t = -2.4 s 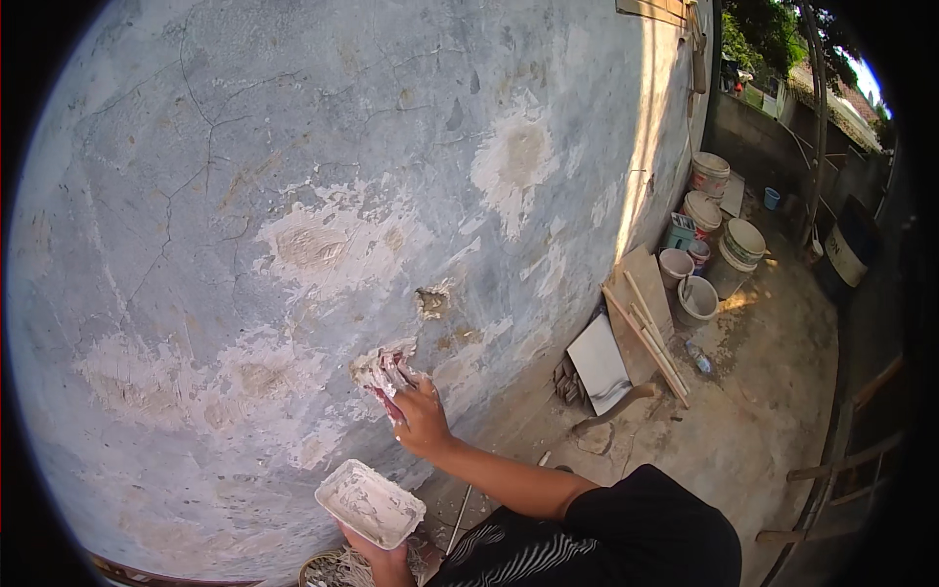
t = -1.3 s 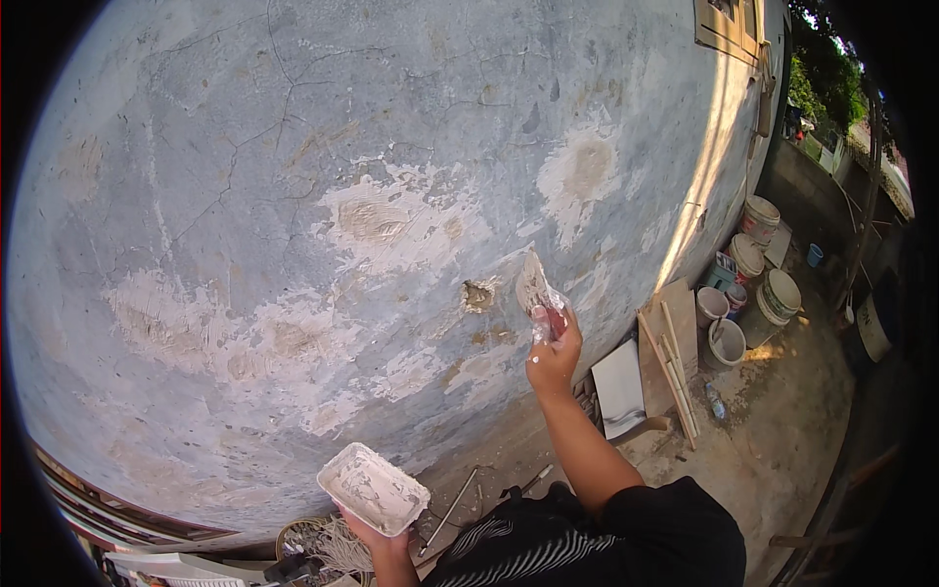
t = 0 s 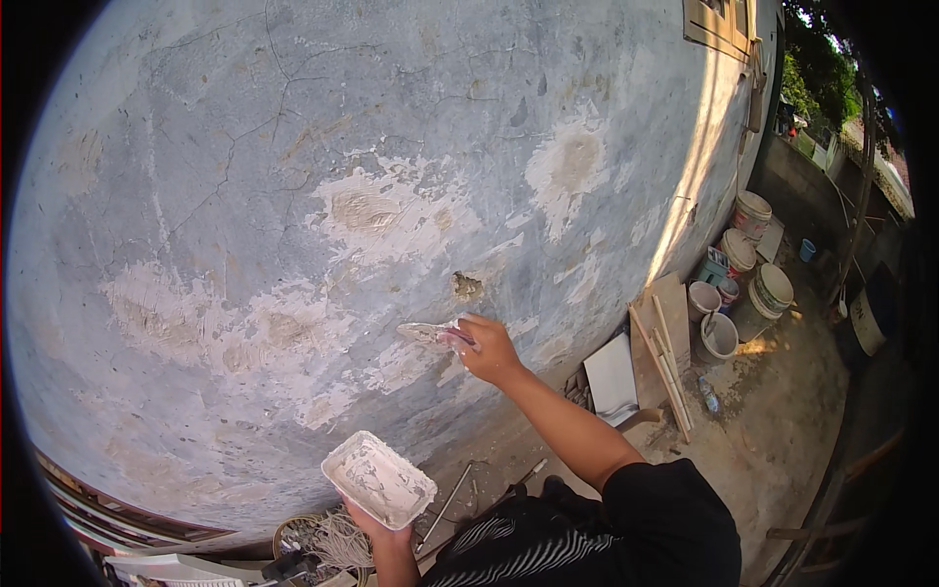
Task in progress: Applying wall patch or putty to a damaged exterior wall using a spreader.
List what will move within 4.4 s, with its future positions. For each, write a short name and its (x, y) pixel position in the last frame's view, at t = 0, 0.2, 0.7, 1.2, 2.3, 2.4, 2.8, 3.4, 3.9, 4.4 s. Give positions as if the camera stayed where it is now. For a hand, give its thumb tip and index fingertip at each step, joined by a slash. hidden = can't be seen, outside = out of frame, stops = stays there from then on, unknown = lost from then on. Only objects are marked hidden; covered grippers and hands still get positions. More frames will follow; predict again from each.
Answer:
red putty spreader: (437, 336) (518, 270) (437, 331) (473, 370) (567, 340) (551, 358) (494, 394) (491, 409) (498, 408) (507, 408)
white rectangular putty tub: (379, 480) (384, 478) (402, 476) (436, 477) (471, 430) (477, 429) (464, 428) (472, 416) (477, 412) (483, 412)
left hand: (342, 482)/(357, 457) (347, 483)/(362, 455) (365, 485)/(377, 456) (400, 488)/(413, 454) (420, 443)/(449, 402) (426, 440)/(453, 400) (410, 445)/(437, 401) (420, 421)/(448, 391) (427, 417)/(452, 392) (439, 415)/(463, 393)
right hand: (453, 338)/(457, 333) (532, 270)/(538, 272) (438, 373)/(438, 356) (486, 380)/(483, 376) (576, 335)/(574, 330) (560, 347)/(558, 338) (505, 389)/(501, 375) (494, 403)/(481, 386) (499, 399)/(484, 383) (505, 396)/(494, 382)

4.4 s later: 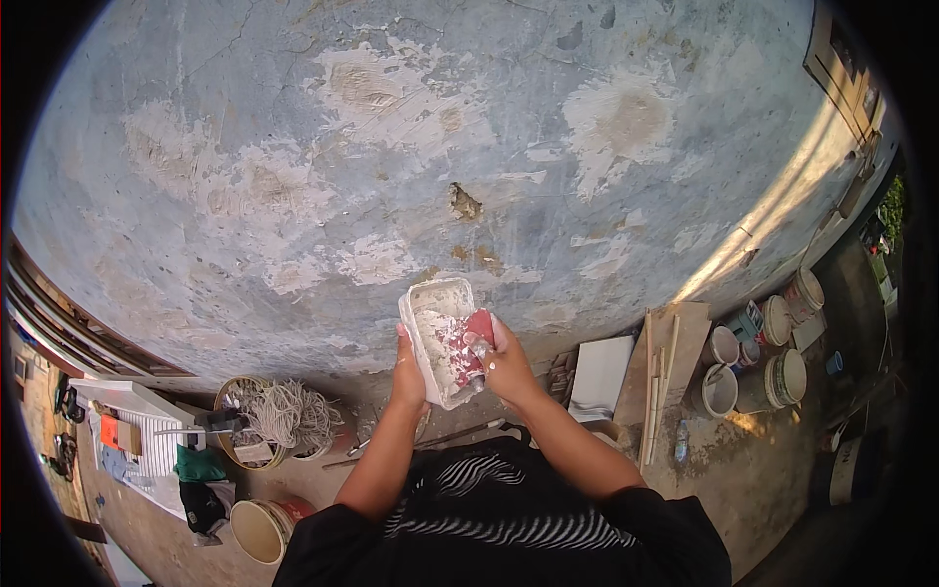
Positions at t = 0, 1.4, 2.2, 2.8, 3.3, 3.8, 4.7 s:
red putty spreader: (464, 348) (473, 368) (529, 244) (459, 227) (433, 277) (480, 225) (469, 293)
white rectangular putty tub: (440, 340) (447, 348) (384, 341) (347, 344) (361, 344) (356, 342) (428, 338)
left hand: (394, 324)/(432, 314) (408, 324)/(439, 325) (345, 319)/(386, 313) (314, 323)/(347, 318) (336, 325)/(364, 322) (332, 324)/(360, 319) (395, 311)/(430, 310)
right hand: (467, 335)/(464, 316) (478, 355)/(467, 345) (518, 270)/(524, 259) (434, 254)/(454, 220) (423, 297)/(432, 275) (466, 256)/(478, 248) (466, 302)/(466, 288)

